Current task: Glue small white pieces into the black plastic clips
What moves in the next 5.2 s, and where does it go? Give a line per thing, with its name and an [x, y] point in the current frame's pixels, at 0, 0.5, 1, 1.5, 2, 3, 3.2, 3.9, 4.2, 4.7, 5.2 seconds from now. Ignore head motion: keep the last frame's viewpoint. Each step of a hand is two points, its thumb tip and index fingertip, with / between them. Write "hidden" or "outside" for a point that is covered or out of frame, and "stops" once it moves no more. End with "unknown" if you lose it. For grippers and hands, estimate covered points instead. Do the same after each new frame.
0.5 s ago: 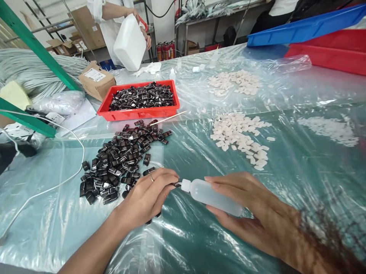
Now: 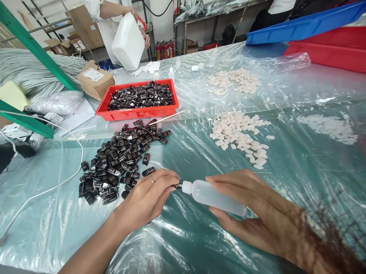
translucent glue bottle: [215, 196] [216, 198] [218, 204] [219, 200] [223, 175] [220, 208] [220, 208] [223, 210] [224, 212] [227, 214] [266, 178]
black plastic clip: [178, 186] [179, 187] [179, 188] [179, 188] [168, 187] [179, 192] [179, 192] [180, 192] [181, 192] [183, 193] [180, 191]
left hand: [173, 188]/[180, 184] [174, 189]/[179, 185] [175, 190]/[180, 186] [175, 189]/[179, 185] [178, 194]/[172, 186] [176, 193]/[183, 188] stops
right hand: [216, 197]/[204, 189] [221, 202]/[209, 193] [223, 205]/[208, 201] [219, 203]/[212, 195] [222, 177]/[219, 168] [220, 213]/[212, 209] [222, 214]/[212, 209] [231, 226]/[217, 216] unknown

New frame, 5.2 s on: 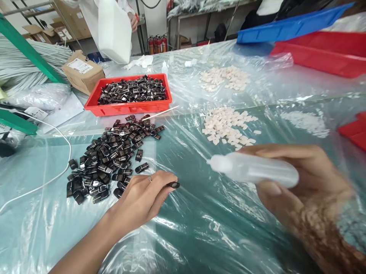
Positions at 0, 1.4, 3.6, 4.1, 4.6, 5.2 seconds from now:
translucent glue bottle: [254, 169] [190, 162] stops
black plastic clip: [173, 185] [148, 165] hidden hidden hidden [170, 192]
left hand: [171, 187]/[175, 180] [152, 171]/[154, 163] unknown
right hand: [239, 170]/[253, 154] [222, 129]/[230, 121] [275, 104]/[262, 111] [278, 109]/[288, 101] [200, 166]/[202, 171] [168, 209]/[178, 205]

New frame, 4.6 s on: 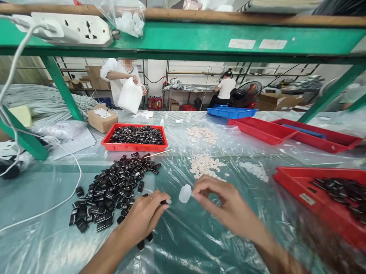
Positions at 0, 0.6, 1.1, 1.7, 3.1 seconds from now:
small translucent white piece: hidden [178, 212] [180, 216] [178, 222] [180, 217]
right hand: [193, 192]/[195, 196] [175, 219]/[180, 221] [178, 222]/[182, 224] [177, 228]/[182, 228] [177, 226]/[182, 223]

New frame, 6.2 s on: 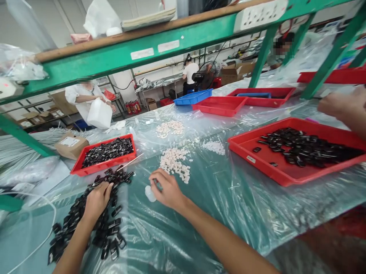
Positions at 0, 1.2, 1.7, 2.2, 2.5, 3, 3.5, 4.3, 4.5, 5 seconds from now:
translucent glue bottle: [150, 193] [147, 207] [142, 202] [139, 203] [138, 208] [139, 210] [138, 214] [135, 220] [147, 198] [138, 202]
black plastic clip: hidden [123, 205] [123, 208] [121, 210] [121, 210] [126, 212] [126, 214] [128, 215] [125, 216] [120, 219]
left hand: [113, 185]/[113, 189] [122, 210]/[126, 205] [121, 213]/[124, 206] [121, 214]/[124, 207] [120, 214]/[123, 207] [123, 216]/[127, 210] [123, 218]/[126, 212] [124, 219]/[128, 213] [122, 220]/[125, 213] [124, 220]/[123, 218]
right hand: [149, 186]/[150, 187] [148, 212]/[148, 203] [149, 202]/[138, 198] [148, 202]/[134, 198] [145, 209]/[132, 200] [146, 212]/[137, 206] [148, 215]/[133, 211] [146, 220]/[131, 215] [148, 200]/[150, 194] [140, 203]/[144, 201]

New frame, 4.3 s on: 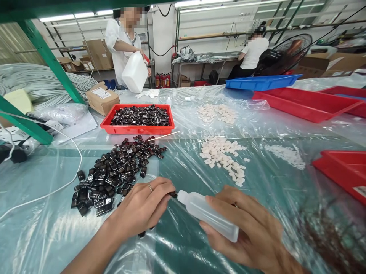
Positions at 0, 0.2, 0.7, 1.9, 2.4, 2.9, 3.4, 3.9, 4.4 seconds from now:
translucent glue bottle: [208, 215] [231, 189] [211, 189] hidden hidden [215, 229] [219, 174] [179, 189] [178, 185]
black plastic clip: [173, 194] [172, 195] [163, 195] [172, 198] [172, 199] [175, 201] [170, 198] [161, 181] [157, 177]
left hand: [166, 196]/[173, 191] [167, 198]/[173, 190] [169, 199]/[166, 195] [167, 199]/[174, 192] [167, 199]/[173, 193] [169, 200]/[176, 194] [168, 199]/[175, 189] [164, 186]/[166, 177] [158, 180]/[159, 175]
right hand: [206, 213]/[197, 202] [222, 190]/[219, 181] [215, 191]/[205, 185] unknown

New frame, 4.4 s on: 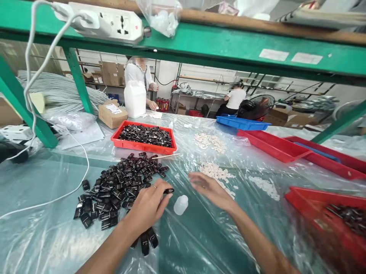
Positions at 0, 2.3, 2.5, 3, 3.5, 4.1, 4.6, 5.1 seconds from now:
black plastic clip: [169, 191] [182, 208] [182, 208] [182, 209] [180, 205] [179, 203] [182, 207] [186, 213]
thin wooden stick: [166, 156] hidden [243, 230] [243, 232] [252, 195] [190, 185] stops
left hand: [170, 194]/[170, 189] [181, 209]/[184, 205] [179, 209]/[184, 207] [178, 211]/[183, 210] [181, 208]/[182, 204] [180, 207]/[180, 200] [184, 211]/[186, 206] [187, 219]/[188, 211]

